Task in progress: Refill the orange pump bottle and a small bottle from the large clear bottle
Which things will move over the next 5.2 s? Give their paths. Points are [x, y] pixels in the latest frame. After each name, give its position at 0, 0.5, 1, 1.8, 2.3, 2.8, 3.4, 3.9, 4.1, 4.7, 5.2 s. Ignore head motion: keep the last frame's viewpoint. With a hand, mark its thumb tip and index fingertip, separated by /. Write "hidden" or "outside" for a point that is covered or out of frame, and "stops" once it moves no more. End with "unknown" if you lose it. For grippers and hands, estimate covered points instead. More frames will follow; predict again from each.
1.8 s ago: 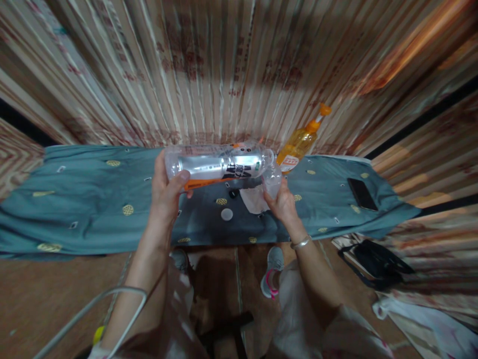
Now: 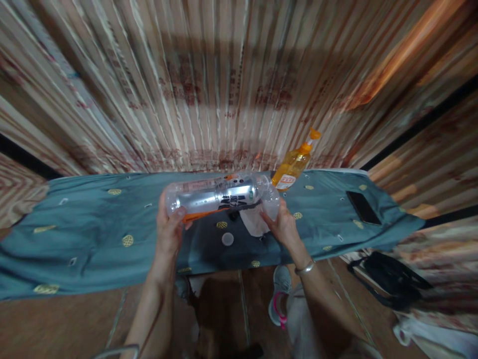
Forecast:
left hand: [186, 205]/[179, 187] [188, 204]/[181, 188] [194, 205]/[187, 189] [193, 205]/[186, 189] [192, 203]/[187, 189] [189, 203]/[182, 187] [190, 202]/[177, 180] [190, 202]/[175, 178] [190, 202]/[176, 179] [185, 203]/[173, 184] [184, 206]/[177, 189]

